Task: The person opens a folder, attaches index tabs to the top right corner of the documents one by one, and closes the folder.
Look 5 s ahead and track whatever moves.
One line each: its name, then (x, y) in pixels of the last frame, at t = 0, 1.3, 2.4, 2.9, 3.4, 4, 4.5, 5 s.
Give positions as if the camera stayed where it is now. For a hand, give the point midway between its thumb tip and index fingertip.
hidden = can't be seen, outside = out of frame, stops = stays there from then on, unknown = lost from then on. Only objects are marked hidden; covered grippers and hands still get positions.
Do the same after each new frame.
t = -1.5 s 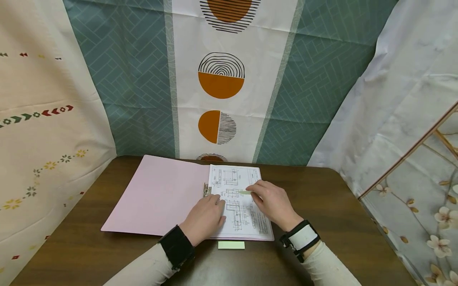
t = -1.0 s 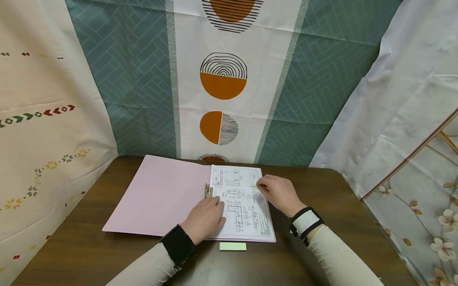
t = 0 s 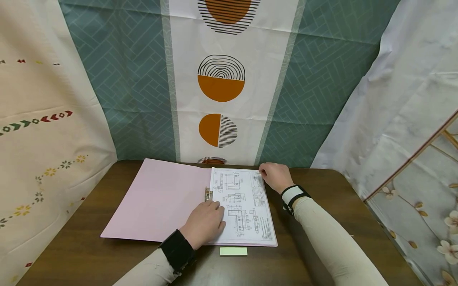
left hand: (220, 218) (221, 217) (221, 219) (237, 198) (254, 193) (259, 189) stops

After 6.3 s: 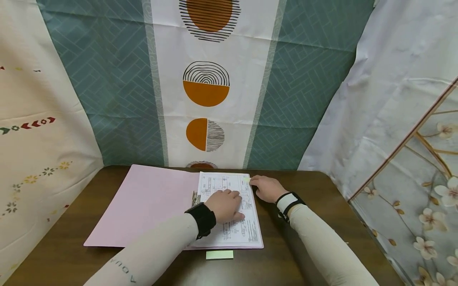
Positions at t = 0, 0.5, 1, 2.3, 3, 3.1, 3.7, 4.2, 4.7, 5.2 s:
light green index tab: (248, 180) (253, 180) (253, 180) (253, 180) (251, 174) (244, 173) (195, 152) (173, 156) (163, 170) (161, 171)
technical drawing sheet: (227, 207) (227, 207) (227, 207) (226, 211) (229, 205) (225, 203) (203, 193) (189, 198) (180, 200) (175, 203)
left hand: (239, 209) (238, 238) (238, 242) (235, 231) (216, 217) (211, 217) (184, 217) (174, 220) (176, 212) (205, 215)
right hand: (251, 187) (252, 204) (256, 220) (258, 234) (253, 239) stops

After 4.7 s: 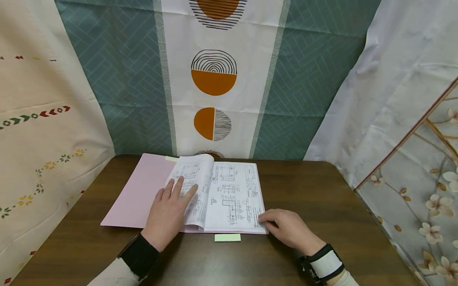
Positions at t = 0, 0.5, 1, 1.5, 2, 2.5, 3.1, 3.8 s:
technical drawing sheet: (190, 187) (185, 189) (179, 191) stops
left hand: (185, 199) (214, 202) (212, 204) (212, 203) (214, 205) (219, 212) (222, 237) (219, 242)

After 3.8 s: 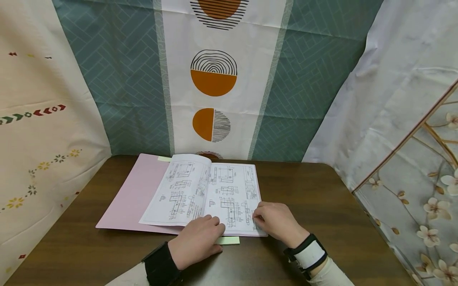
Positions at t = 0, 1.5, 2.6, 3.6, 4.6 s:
pad of green sticky tabs: (228, 240) (231, 228) (230, 207) stops
left hand: (218, 245) (221, 231) (220, 209) (224, 213) (224, 211)
right hand: (251, 221) (253, 221) (235, 208) (235, 212) (237, 207)

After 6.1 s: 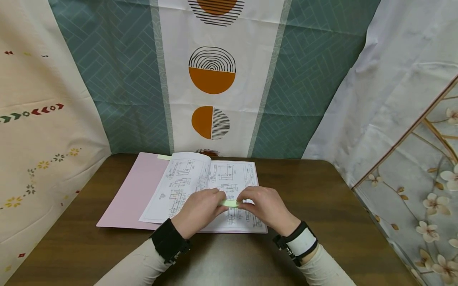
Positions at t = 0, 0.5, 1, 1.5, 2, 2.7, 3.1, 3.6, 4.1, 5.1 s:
light green index tab: hidden hidden hidden hidden hidden hidden (235, 205) (234, 201) (238, 193) (241, 195)
pad of green sticky tabs: (230, 203) (231, 204) (232, 204) (232, 205) (232, 205) (233, 206) (233, 208) (232, 210) (227, 209) (228, 235)
left hand: (224, 208) (224, 208) (225, 209) (226, 210) (226, 210) (226, 211) (226, 212) (224, 214) (219, 214) (221, 239)
right hand: (236, 207) (236, 204) (236, 201) (236, 203) (235, 202) (236, 203) (236, 202) (238, 199) (242, 194) (243, 196)

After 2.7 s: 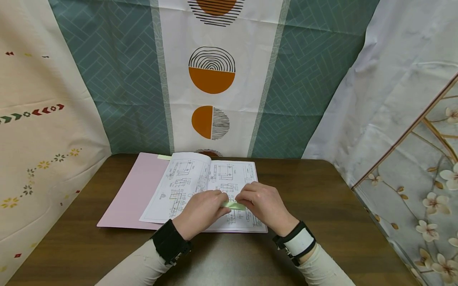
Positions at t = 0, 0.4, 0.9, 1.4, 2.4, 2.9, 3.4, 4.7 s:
light green index tab: hidden (235, 204) (234, 201) (238, 193) (241, 194) (241, 195) (241, 195) (249, 188)
pad of green sticky tabs: (233, 206) (233, 208) (232, 209) (227, 209) (228, 235) (228, 239) stops
left hand: (226, 210) (226, 212) (224, 213) (219, 213) (221, 239) (221, 242) (219, 243) (214, 210)
right hand: (236, 203) (236, 201) (238, 198) (242, 194) (243, 196) (242, 197) (242, 197) (251, 190)

